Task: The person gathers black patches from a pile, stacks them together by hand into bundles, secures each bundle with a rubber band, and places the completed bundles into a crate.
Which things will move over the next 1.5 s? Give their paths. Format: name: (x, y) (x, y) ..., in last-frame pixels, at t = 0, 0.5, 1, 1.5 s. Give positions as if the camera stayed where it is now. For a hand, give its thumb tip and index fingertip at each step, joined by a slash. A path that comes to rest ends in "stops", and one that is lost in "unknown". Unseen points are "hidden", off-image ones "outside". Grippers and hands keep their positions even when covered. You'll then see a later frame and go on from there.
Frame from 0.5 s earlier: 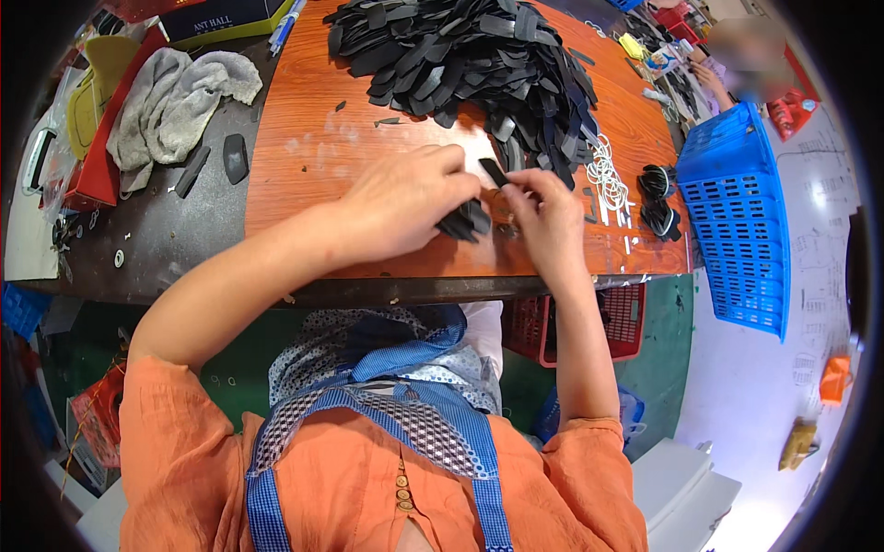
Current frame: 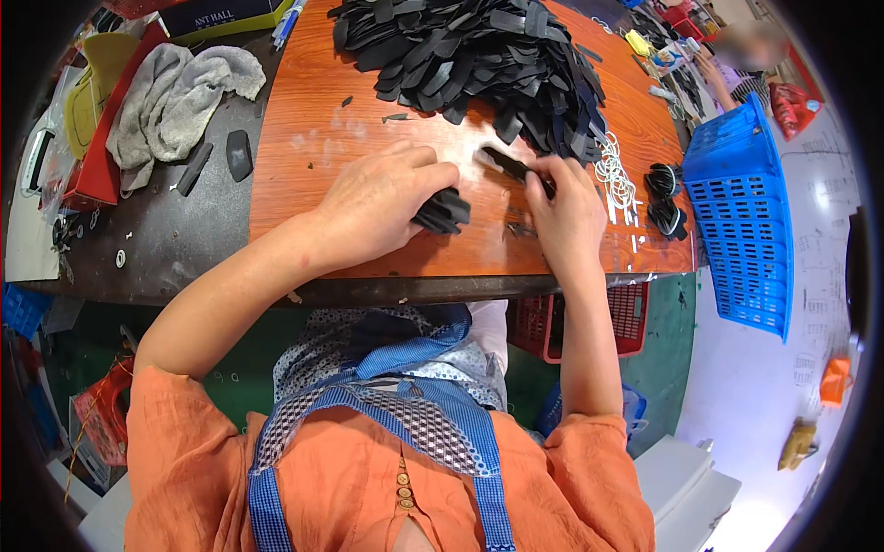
stack of black patches: (442, 211) (472, 206) (466, 204) (442, 216)
black patch: (508, 164) (509, 182) hidden hidden
small bunch of black patches: hidden hidden (495, 114) (489, 147)
left hand: (414, 218)/(442, 189) (447, 205)/(470, 171) (439, 203)/(462, 175) (410, 222)/(434, 188)
right hand: (524, 180)/(536, 170) (521, 194)/(529, 181) (500, 128)/(505, 116) (499, 172)/(508, 156)

